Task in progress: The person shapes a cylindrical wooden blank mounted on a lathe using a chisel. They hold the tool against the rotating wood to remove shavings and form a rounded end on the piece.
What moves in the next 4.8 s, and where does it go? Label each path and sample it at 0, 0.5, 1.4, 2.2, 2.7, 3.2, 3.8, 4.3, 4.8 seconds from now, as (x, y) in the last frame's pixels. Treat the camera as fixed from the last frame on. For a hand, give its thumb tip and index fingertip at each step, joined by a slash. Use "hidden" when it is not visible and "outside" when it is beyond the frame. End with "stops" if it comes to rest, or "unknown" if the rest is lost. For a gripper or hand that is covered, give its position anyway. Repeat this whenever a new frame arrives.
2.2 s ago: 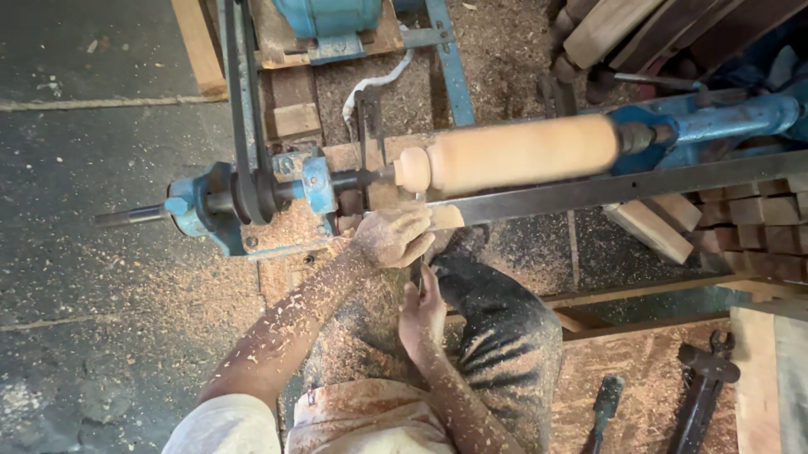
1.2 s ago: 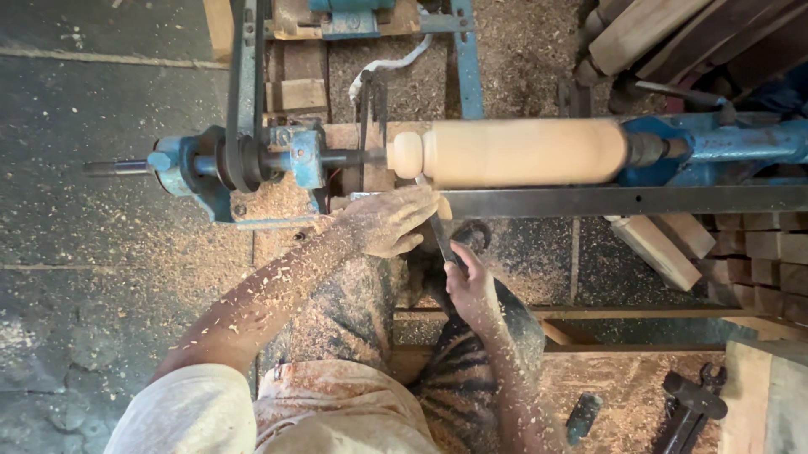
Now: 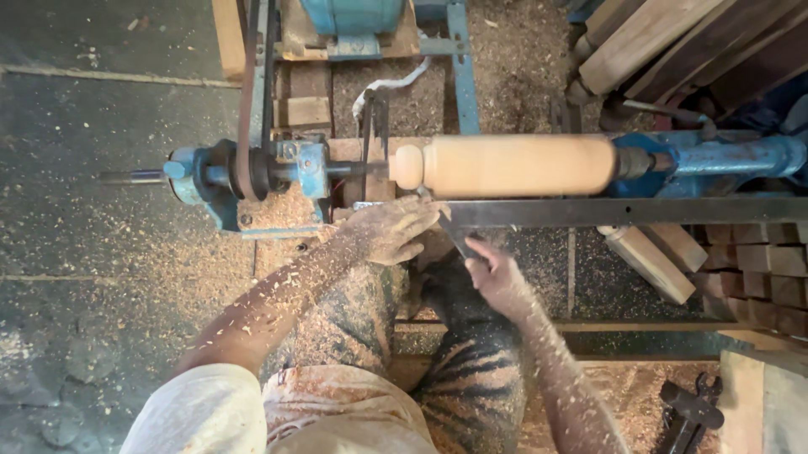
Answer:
narrow dark metal chisel: (460, 241) (429, 257) (472, 288) (527, 423) stops
wide chisel with wooden handle: (572, 444) (572, 444) (572, 444) outside (468, 302) (461, 250) (435, 253) (414, 258) (394, 260)
left hand: (418, 246)/(434, 213) (421, 240)/(425, 214) (413, 183)/(410, 167) (364, 227)/(355, 190) (415, 274)/(412, 241) (401, 248)/(413, 223) (400, 233)/(409, 212) (400, 231)/(407, 212) (401, 223)/(405, 210)
right hand: (470, 263)/(467, 240) (430, 286)/(439, 263) (464, 326)/(476, 303) outside (462, 351)/(473, 318) (463, 290)/(462, 261) (434, 300)/(444, 265) (409, 303)/(434, 273) (377, 299)/(407, 272)

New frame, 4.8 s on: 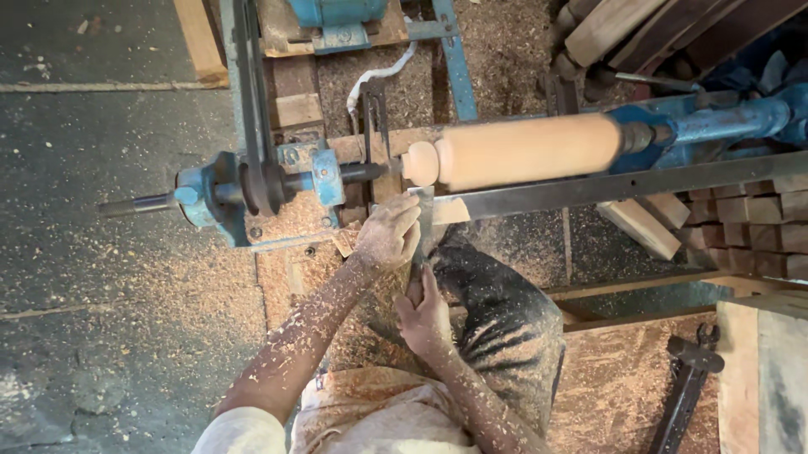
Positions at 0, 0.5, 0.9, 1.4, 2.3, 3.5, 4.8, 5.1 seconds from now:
wide chisel with wooden handle: (418, 262) (388, 262) (384, 260) (371, 267) (343, 239) (389, 260) (451, 256) (441, 264)
left hand: (414, 222)/(417, 209) (411, 213)/(413, 204) (405, 201)/(419, 201) (406, 206)/(400, 203) (399, 204)/(405, 193) (405, 195)/(415, 191) (408, 198)/(405, 189) (398, 241)/(392, 215)
right hand: (397, 299)/(421, 267) (369, 288)/(394, 257) (357, 286)/(375, 267) (347, 307)/(344, 286) (300, 218)/(305, 222) (355, 274)/(365, 271) (432, 283)/(437, 277) (435, 276)/(449, 258)

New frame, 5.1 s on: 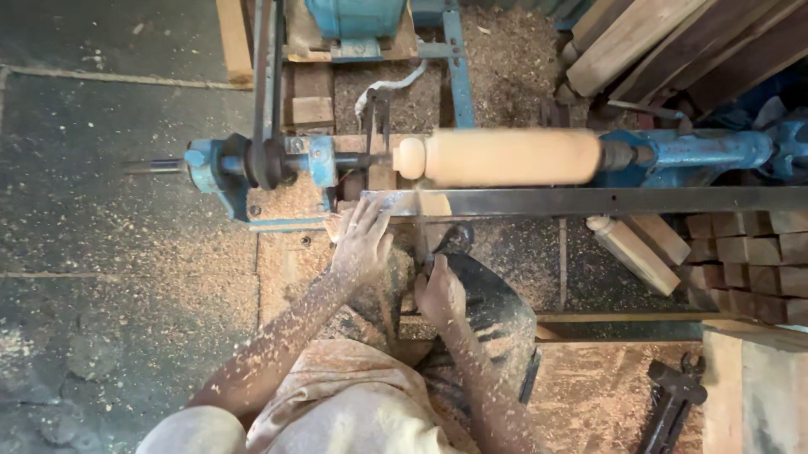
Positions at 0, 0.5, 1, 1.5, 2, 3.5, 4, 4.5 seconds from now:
wide chisel with wooden handle: (423, 259) (394, 260) (401, 257) (398, 253) (388, 244) (569, 434) stops
reddish sandpaper strip: hidden hidden hidden hidden hidden (461, 291) (414, 161) (423, 164)
left hand: (387, 236)/(384, 212) (379, 235)/(393, 206) (388, 235)/(392, 203) (378, 232)/(390, 199) (369, 223)/(384, 190) (404, 247)/(401, 236) (415, 154)/(408, 147) (421, 145)/(420, 137)
right hand: (420, 275)/(436, 260) (378, 271)/(390, 244) (393, 272)/(405, 250) (388, 267)/(398, 246) (377, 255)/(389, 231) (481, 342)/(480, 329) (410, 207)/(418, 192) (404, 203)/(423, 182)

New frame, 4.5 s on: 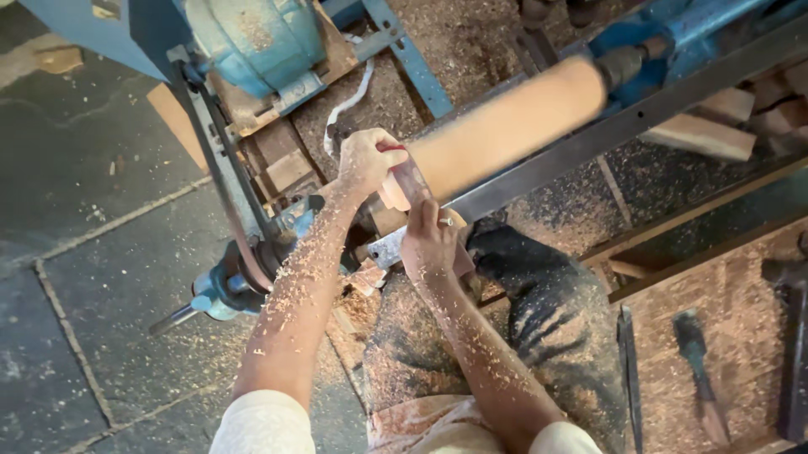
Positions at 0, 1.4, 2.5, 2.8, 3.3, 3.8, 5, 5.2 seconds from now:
reddish sandpaper strip: (414, 185) (422, 196) (428, 194) (413, 181) (407, 184) (404, 191) (403, 192) (399, 213)
left hand: (404, 156)/(399, 148) (411, 183)/(409, 173) (414, 172)/(401, 155) (405, 172)/(403, 157) (397, 172)/(408, 146) (390, 168)/(401, 153) (389, 167)/(394, 157) (386, 203)/(374, 179)
right hand: (417, 223)/(425, 193) (426, 205)/(430, 212) (435, 213)/(438, 196) (420, 219)/(418, 187) (414, 221)/(417, 187) (409, 226)/(409, 192) (409, 229)/(403, 201) (400, 221)/(400, 207)

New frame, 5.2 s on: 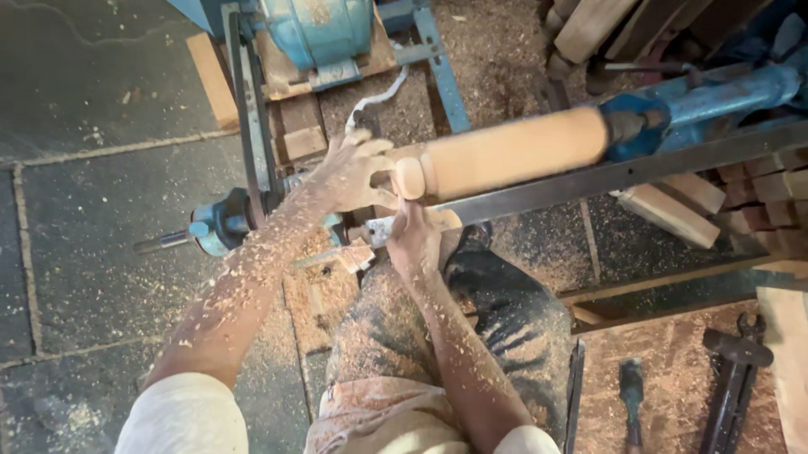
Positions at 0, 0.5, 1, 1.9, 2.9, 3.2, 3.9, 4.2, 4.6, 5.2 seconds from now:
reddish sandpaper strip: (401, 202) (415, 191) (430, 193) (423, 180) (423, 181) (416, 182) (393, 187) stops
left hand: (393, 187)/(387, 165) (407, 162)/(404, 162) (417, 157)/(415, 152) (409, 169)/(406, 159) (427, 161)/(429, 155) (416, 156)/(420, 144) (399, 162)/(401, 153) (397, 166)/(393, 162) (402, 168)/(398, 171) (401, 168)/(395, 171)
right hand: (400, 210)/(404, 197) (412, 195)/(421, 198) (421, 193)/(427, 203) (412, 190)/(424, 199) (413, 212)/(422, 174) (407, 214)/(415, 178) (396, 211)/(401, 184) (388, 216)/(399, 182) (388, 207)/(399, 180) (385, 203)/(394, 177)

